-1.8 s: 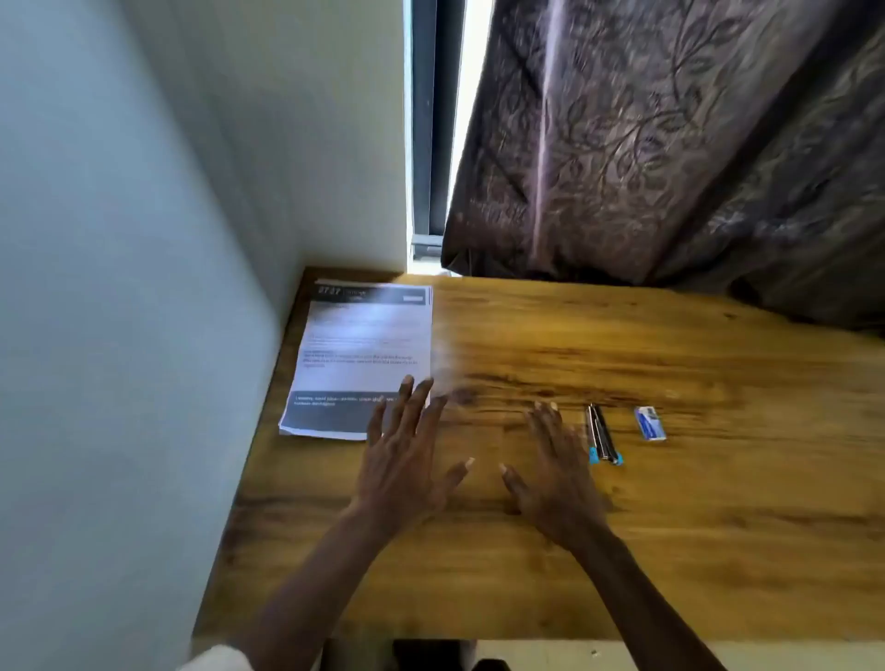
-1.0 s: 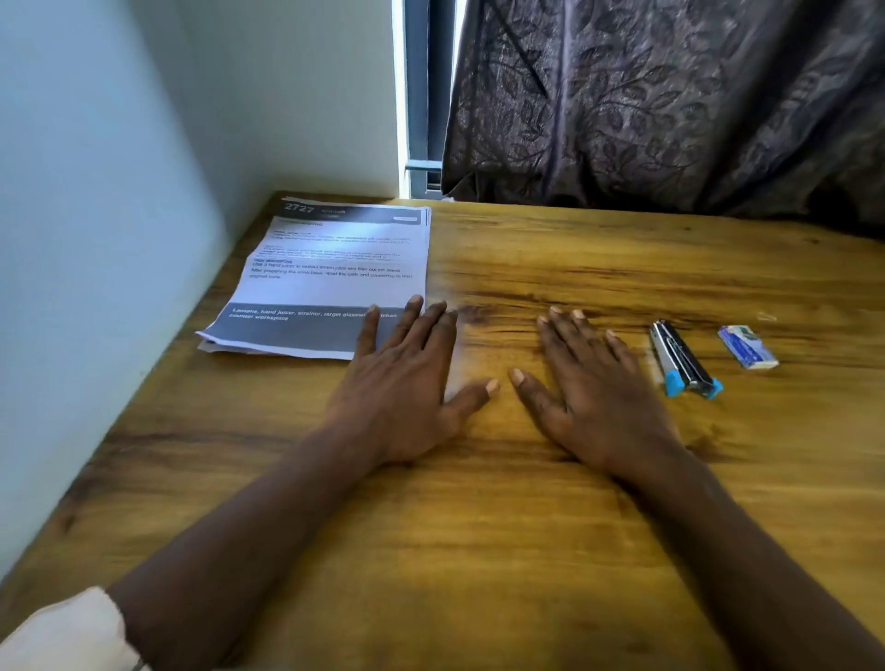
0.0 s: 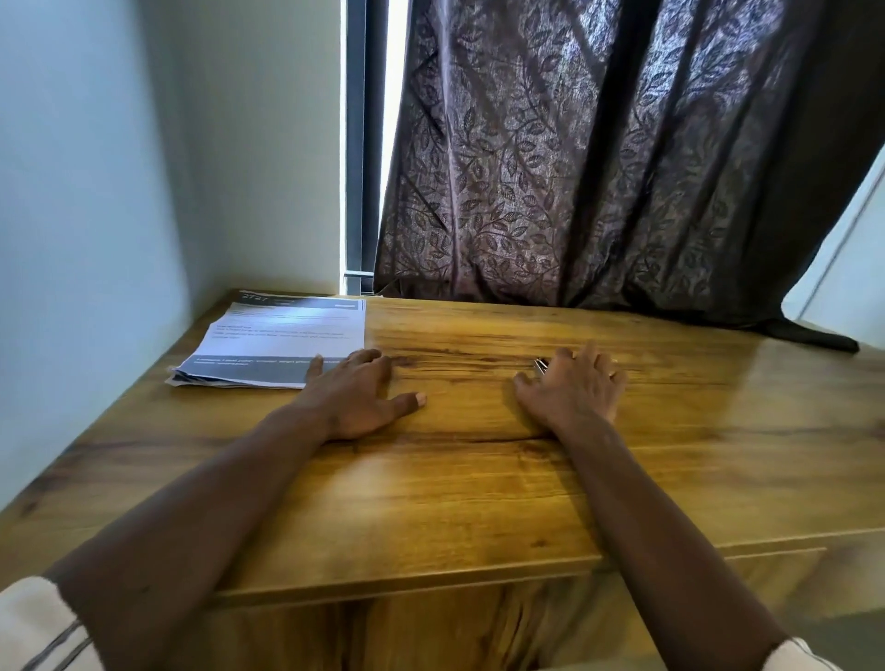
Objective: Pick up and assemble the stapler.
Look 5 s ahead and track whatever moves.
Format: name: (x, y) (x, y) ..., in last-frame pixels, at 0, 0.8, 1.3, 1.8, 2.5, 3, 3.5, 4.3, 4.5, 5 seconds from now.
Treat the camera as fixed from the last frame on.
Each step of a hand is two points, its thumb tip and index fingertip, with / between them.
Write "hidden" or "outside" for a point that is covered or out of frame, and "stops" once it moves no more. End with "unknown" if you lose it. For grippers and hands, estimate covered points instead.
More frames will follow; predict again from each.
metal stapler with blue tips: (541, 365) (432, 363) (426, 370) (421, 350) (452, 398) (469, 413) (471, 418) (461, 417) (463, 416) (448, 402)
left hand: (423, 392)/(394, 357) (437, 373)/(437, 356) (427, 367)/(426, 349) (392, 328)/(391, 320) (416, 345)/(429, 320) (427, 366)/(445, 332) (423, 356)/(436, 354) (437, 366)/(436, 347) (448, 363)/(441, 344) (449, 350)/(457, 347)
right hand: (521, 372)/(562, 368) (438, 346)/(443, 360) (436, 357)/(439, 331) (459, 339)/(466, 323) (450, 343)/(421, 368) (432, 343)/(426, 390) (429, 358)/(428, 395) (444, 345)/(418, 387) (446, 355)/(419, 375) (436, 332)/(411, 352)

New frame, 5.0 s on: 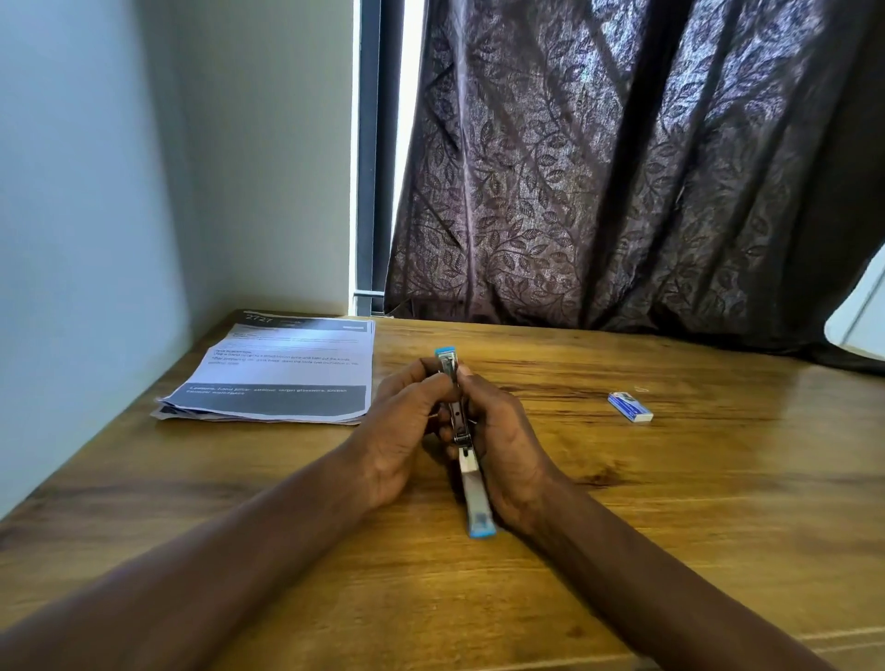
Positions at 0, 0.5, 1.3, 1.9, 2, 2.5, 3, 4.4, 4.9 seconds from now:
metal stapler with blue tips: (463, 441) (466, 426) (482, 426) (471, 451) (473, 453) (473, 461) (480, 470) (492, 455) (484, 446)
left hand: (465, 383)/(475, 379) (467, 418)/(481, 362) (473, 398)/(485, 389) (466, 428)/(470, 418) (467, 432)/(468, 424) (462, 444)/(463, 441) (463, 447)/(452, 445) (416, 404)/(413, 408) (418, 419)/(413, 422)
right hand: (451, 363)/(422, 383) (478, 360)/(437, 382) (483, 365)/(452, 361) (469, 382)/(436, 379) (481, 367)/(445, 377) (508, 346)/(448, 371) (514, 343)/(443, 376) (460, 406)/(456, 376) (475, 385)/(469, 382)

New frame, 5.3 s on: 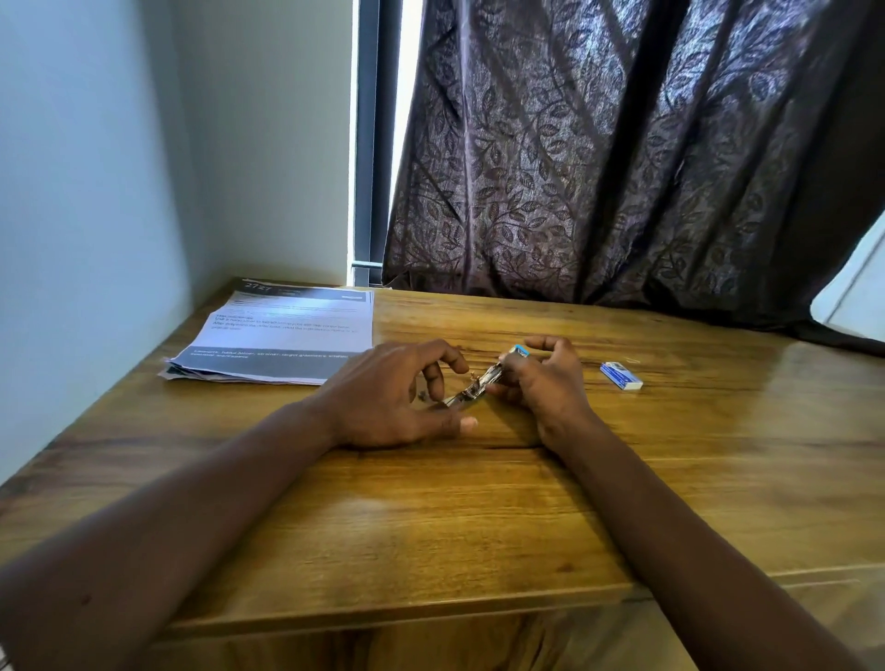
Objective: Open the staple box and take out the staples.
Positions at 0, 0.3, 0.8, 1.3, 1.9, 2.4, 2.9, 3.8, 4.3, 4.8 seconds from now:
metal stapler with blue tips: (473, 390) (476, 401) (482, 407) (468, 407) stops
small blue and white staple box: (621, 375) (621, 375) (612, 366) (604, 359) (435, 318) (432, 326) (444, 327) (450, 334) (451, 339) (450, 342)
left hand: (473, 419)/(467, 368) (458, 423)/(472, 373) (456, 423)/(457, 395) (467, 380)/(455, 384) (422, 331)/(424, 301) (415, 334)/(419, 303) (405, 325)/(418, 308) (422, 351)/(427, 327) (409, 343)/(423, 335) (415, 359)/(421, 346)
right hand: (500, 352)/(521, 341) (503, 368)/(513, 373) (565, 367)/(580, 362) (593, 360)/(609, 361) (435, 341)/(433, 304) (454, 339)/(437, 315) (458, 333)/(448, 319) (465, 339)/(449, 325) (466, 345)/(449, 328) (465, 348)/(447, 332)

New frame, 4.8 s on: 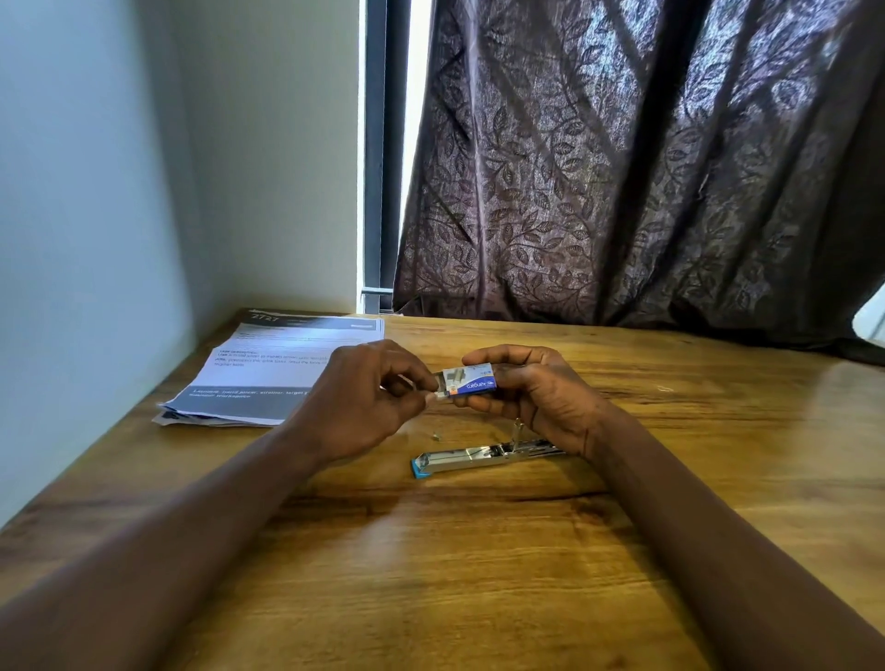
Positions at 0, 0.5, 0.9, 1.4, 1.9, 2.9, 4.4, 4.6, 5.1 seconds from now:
small blue and white staple box: (467, 379) (465, 384) (464, 390) (465, 392) (471, 381) (495, 362) (466, 387) (467, 384) (464, 373)
left hand: (429, 398)/(436, 383) (425, 386)/(431, 380) (426, 390)/(429, 388) (425, 404)/(430, 397) (424, 392)/(428, 380) (419, 424)/(419, 419) (434, 386)/(439, 368) (418, 360)/(430, 354) (415, 372)/(418, 356)
right hand: (484, 384)/(464, 367) (481, 386)/(462, 370) (479, 392)/(459, 379) (478, 391)/(459, 380) (488, 387)/(466, 371) (513, 374)/(497, 356) (477, 389)/(459, 375) (483, 389)/(461, 373) (479, 379)/(463, 359)

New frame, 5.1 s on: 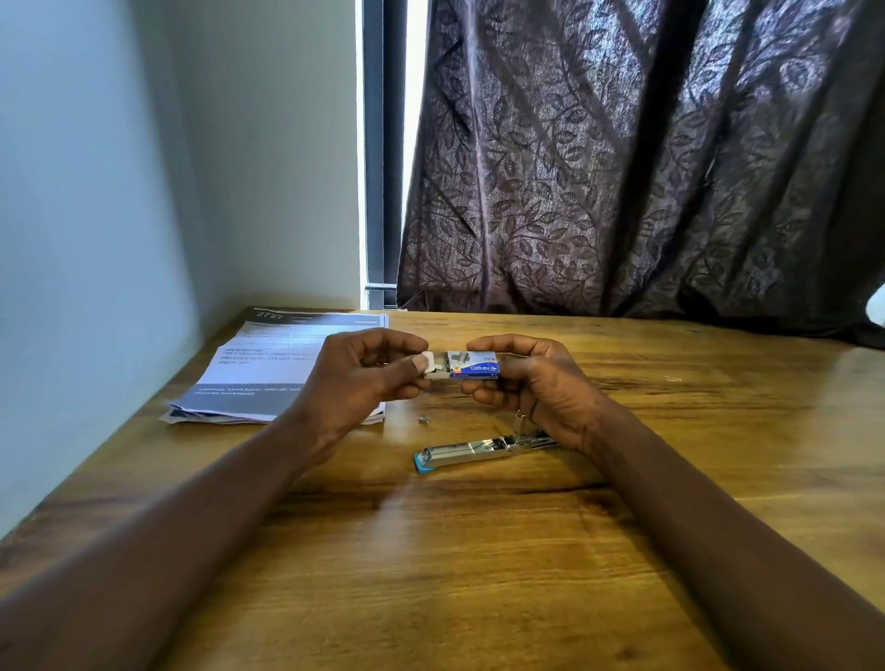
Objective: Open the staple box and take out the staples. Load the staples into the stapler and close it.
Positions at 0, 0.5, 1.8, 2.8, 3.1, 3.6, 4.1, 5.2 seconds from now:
small blue and white staple box: (469, 365) (464, 365) (454, 380) (458, 373) (459, 372) (457, 374) (519, 357) (539, 376)
left hand: (420, 366)/(422, 350) (423, 368)/(424, 354) (427, 377)/(440, 367) (434, 372)/(434, 362) (430, 372)/(436, 360) (433, 375)/(433, 360) (445, 377)/(446, 373) (430, 408)/(435, 402)
right hand: (484, 371)/(468, 352) (482, 355)/(462, 348) (461, 378)/(460, 367) (464, 368)/(456, 355) (465, 368)/(457, 356) (463, 369)/(451, 355) (521, 357)/(520, 322) (515, 444)/(496, 425)

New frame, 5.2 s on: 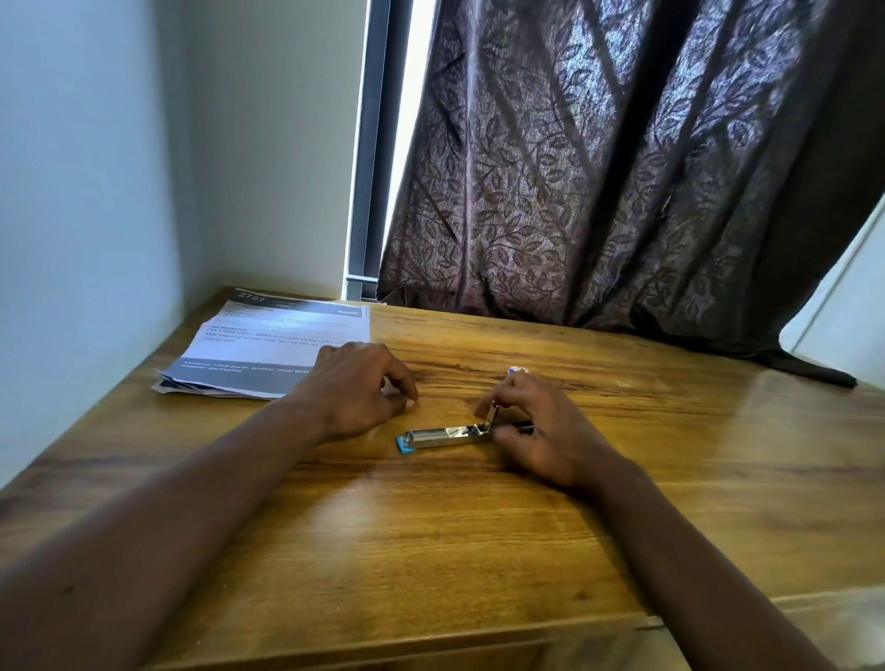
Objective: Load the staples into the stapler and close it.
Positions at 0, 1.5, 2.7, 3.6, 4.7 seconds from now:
metal stapler with blue tips: (470, 434) (510, 406) (491, 406) (488, 408) (484, 411)
left hand: (415, 394)/(419, 389) (454, 392)/(459, 382) (456, 409)/(470, 407) (452, 411)/(463, 410) (451, 415)/(463, 409)
right hand: (492, 429)/(474, 413) (485, 364)/(487, 372) (473, 365)/(475, 392) (470, 365)/(481, 386) (464, 371)/(487, 380)

